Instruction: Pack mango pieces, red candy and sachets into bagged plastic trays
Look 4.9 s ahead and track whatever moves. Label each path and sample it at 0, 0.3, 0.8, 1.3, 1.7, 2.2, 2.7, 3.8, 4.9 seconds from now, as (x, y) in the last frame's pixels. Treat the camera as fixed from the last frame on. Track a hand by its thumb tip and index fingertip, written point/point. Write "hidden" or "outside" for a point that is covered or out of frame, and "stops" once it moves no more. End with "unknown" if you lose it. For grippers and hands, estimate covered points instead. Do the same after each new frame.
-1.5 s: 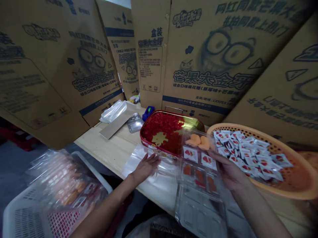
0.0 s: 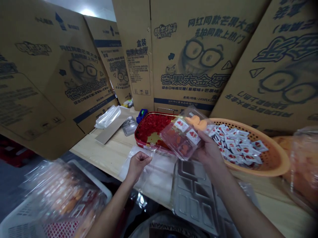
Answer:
clear plastic compartment tray: (186, 133) (176, 127) (171, 135) (165, 143) (156, 159) (146, 190) (57, 207) hidden hidden
clear plastic tray lid: (186, 133) (176, 127) (171, 135) (165, 143) (156, 159) (146, 190) (57, 207) hidden hidden
clear plastic bag: (153, 172) (156, 171) (156, 174) (157, 173) (154, 168) (143, 190) (58, 206) hidden hidden
clear plastic compartment tray: hidden hidden hidden hidden hidden hidden hidden (240, 217) (264, 213)
left hand: (152, 158)/(147, 160) (154, 160)/(147, 161) (147, 154)/(145, 159) (151, 157)/(150, 157) (145, 154)/(146, 154) (142, 165)/(143, 159) (26, 213)/(29, 210) (122, 190)/(122, 179) (282, 214)/(267, 196)
right hand: (197, 130)/(196, 125) (184, 125)/(185, 119) (179, 133)/(181, 128) (172, 137)/(173, 131) (165, 145)/(167, 129) (150, 163)/(151, 165) (149, 159)/(149, 150) (230, 178)/(224, 174) outside

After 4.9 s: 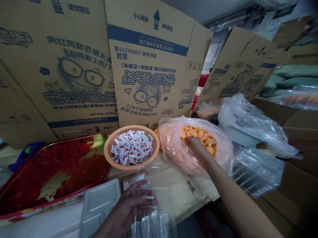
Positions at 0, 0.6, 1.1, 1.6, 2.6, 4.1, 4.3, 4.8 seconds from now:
clear plastic compartment tray: (142, 202) (145, 201) (138, 196) (113, 200) (64, 211) (48, 210) (45, 210) (37, 220)
orange mango piece: hidden (151, 167) (137, 169) (118, 170) (58, 191) (30, 200) (25, 203) (14, 210)
orange mango piece: hidden hidden hidden (172, 131) (73, 181) (45, 189) (41, 190) (33, 196)
white and red sachet: hidden hidden hidden hidden hidden (39, 216) (34, 215) (20, 228)
white and red sachet: hidden hidden hidden hidden hidden (57, 185) (56, 199) (36, 222)
left hand: (146, 195)/(146, 182) (148, 190)/(148, 175) (138, 192)/(139, 176) (120, 194)/(120, 180) (59, 220)/(64, 200) (38, 233)/(47, 198) (35, 233)/(43, 201) outside/(31, 213)
right hand: (187, 139)/(185, 140) (158, 166)/(151, 167) (183, 134)/(181, 131) (164, 133)/(169, 136) (122, 164)/(118, 159) (55, 186)/(64, 181) (62, 187)/(63, 187) (92, 156)/(95, 152)

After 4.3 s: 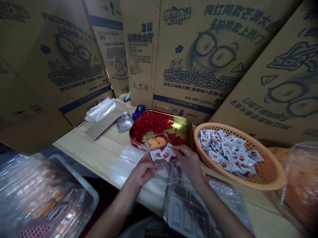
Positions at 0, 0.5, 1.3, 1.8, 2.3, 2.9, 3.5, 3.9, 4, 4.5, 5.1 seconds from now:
clear plastic compartment tray: (162, 156) (157, 158) (149, 159) (138, 151) stops
orange mango piece: (153, 143) (148, 143) (141, 145) (127, 140) stops
orange mango piece: (161, 141) (156, 142) (149, 143) (135, 137) stops
white and red sachet: (157, 155) (150, 156) (142, 158) (130, 151) (132, 148) stops
white and red sachet: (167, 154) (156, 159) (154, 156) (141, 146) (143, 143) stops
small orange-red candies: hidden hidden hidden hidden (153, 149) (149, 152) (141, 156) (143, 156) (138, 158) (144, 159) (144, 158)
left hand: (159, 167)/(158, 148) (153, 167)/(153, 151) (142, 169)/(144, 152) (132, 159)/(132, 145) (135, 155)/(134, 142) stops
right hand: (174, 149)/(172, 148) (202, 139)/(201, 137) (160, 157)/(154, 145) (173, 152)/(171, 150) (156, 149)/(153, 148) (147, 147)/(144, 147) (146, 146)/(143, 146) (155, 147)/(153, 147) (145, 152)/(142, 153) (151, 150)/(148, 150) (154, 153)/(151, 155)

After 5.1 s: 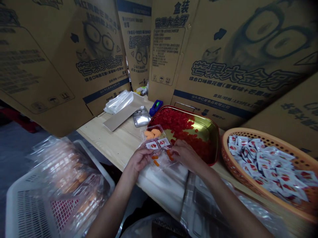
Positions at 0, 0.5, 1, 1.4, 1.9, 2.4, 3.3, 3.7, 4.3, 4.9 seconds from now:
clear plastic compartment tray: (159, 147) (157, 146) (154, 145) (154, 145) (157, 147) (159, 149) (166, 156) (167, 155) (231, 175) (248, 186)
orange mango piece: (149, 135) (147, 135) (144, 135) (144, 133) (147, 135) (149, 136) (156, 140) (157, 137) (226, 146) (249, 157)
orange mango piece: (156, 133) (154, 133) (151, 132) (152, 131) (155, 134) (157, 135) (164, 136) (167, 137) (244, 154) (270, 169)
white and red sachet: (152, 145) (150, 146) (147, 145) (148, 144) (150, 146) (151, 146) (159, 153) (158, 151) (218, 161) (235, 170)
white and red sachet: (163, 143) (161, 143) (158, 141) (159, 141) (162, 143) (163, 144) (170, 148) (173, 151) (244, 175) (265, 191)
small orange-red candies: (163, 158) (160, 157) (157, 156) (154, 157) (159, 157) (161, 159) (169, 168) (169, 168) (225, 192) (236, 201)
small red candy: hidden hidden hidden (159, 158) (162, 160) (164, 163) (170, 173) (168, 174) (223, 194) (233, 203)
clear plastic tray lid: (204, 208) (204, 208) (204, 208) (204, 208) (205, 207) (206, 208) (166, 156) (167, 155) (234, 177) (253, 189)
clear plastic bag: (163, 181) (163, 181) (163, 181) (163, 181) (163, 181) (163, 181) (163, 181) (163, 181) (162, 172) (167, 172)
left hand: (153, 152)/(153, 140) (150, 152)/(151, 140) (148, 151)/(148, 140) (148, 150)/(149, 139) (151, 151)/(151, 138) (153, 152)/(153, 139) (156, 149)/(161, 146) (159, 155)/(161, 144) (162, 165)/(167, 160) (162, 163)/(166, 158)
right hand: (174, 154)/(171, 155) (180, 139)/(176, 139) (170, 129)/(171, 130) (166, 152)/(162, 150) (209, 174)/(209, 165) (216, 176)/(213, 166) (152, 125)/(154, 127) (171, 134)/(170, 132) (245, 168)/(243, 162) (268, 183)/(271, 178)

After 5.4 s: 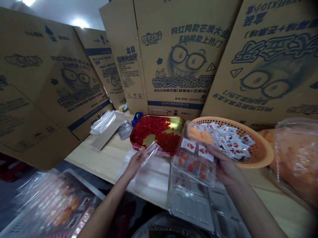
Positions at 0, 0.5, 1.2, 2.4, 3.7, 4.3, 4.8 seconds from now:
clear plastic compartment tray: (83, 212) (83, 212) (83, 212) (83, 212) (83, 212) (76, 235) (64, 225)
clear plastic bag: hidden hidden hidden hidden outside outside (49, 234)
clear plastic compartment tray: (197, 154) (193, 144) (176, 127) (173, 133) (143, 195) (108, 215) outside
orange mango piece: (194, 134) (195, 126) (183, 113) (176, 117) (138, 179) (98, 211) outside
orange mango piece: (206, 137) (206, 130) (192, 118) (187, 121) (148, 178) (111, 203) (46, 234)
white and red sachet: (188, 145) (187, 136) (169, 120) (165, 130) (133, 200) hidden hidden
white and red sachet: (206, 153) (203, 145) (181, 129) (179, 138) (149, 200) hidden hidden
small orange-red candies: (192, 167) (188, 157) (165, 138) (164, 148) hidden hidden hidden
small red candy: (190, 169) (185, 158) hidden hidden hidden hidden hidden
clear plastic tray lid: (197, 154) (193, 144) (176, 127) (173, 133) (143, 195) (108, 215) outside
clear plastic bag: (148, 162) (153, 165) (154, 171) (155, 175) (141, 193) (104, 216) outside
left hand: (147, 154)/(147, 156) (149, 159)/(148, 158) (154, 166)/(148, 160) (144, 155)/(148, 152) (137, 162)/(138, 155) outside/(78, 222) (59, 233)/(61, 206)
right hand: (206, 148)/(205, 143) (204, 141)/(205, 135) (184, 127)/(187, 122) (181, 135)/(184, 129) (147, 168)/(145, 167) (116, 191)/(111, 194) (53, 219)/(45, 228)

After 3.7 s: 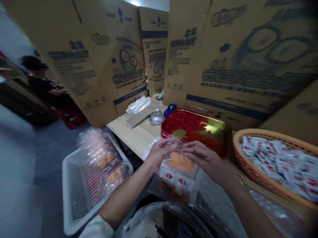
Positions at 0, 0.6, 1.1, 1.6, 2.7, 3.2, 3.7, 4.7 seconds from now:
clear plastic compartment tray: (114, 176) (112, 177) (106, 167) (115, 172) hidden hidden hidden hidden
clear plastic bag: (114, 176) (110, 178) (101, 167) (111, 172) hidden hidden hidden hidden
clear plastic compartment tray: (176, 176) (147, 175) (104, 172) (130, 158) (107, 168) hidden hidden hidden
orange mango piece: (175, 161) (142, 168) (96, 169) (126, 157) hidden hidden hidden hidden
orange mango piece: (186, 164) (154, 168) (106, 165) (132, 153) hidden hidden hidden hidden
clear plastic tray lid: (176, 176) (147, 175) (104, 172) (130, 158) (107, 168) hidden hidden hidden
clear plastic bag: (176, 173) (147, 174) (104, 172) (130, 158) (107, 168) hidden hidden hidden
left hand: (178, 146)/(177, 141) (110, 193)/(116, 170) (104, 170)/(107, 154) (110, 193)/(112, 179) unknown
right hand: (188, 155)/(185, 153) (159, 160)/(155, 160) (111, 158)/(106, 161) (139, 146)/(136, 144) (142, 159)/(138, 156) (268, 200)/(260, 191) (289, 207)/(279, 196) unknown

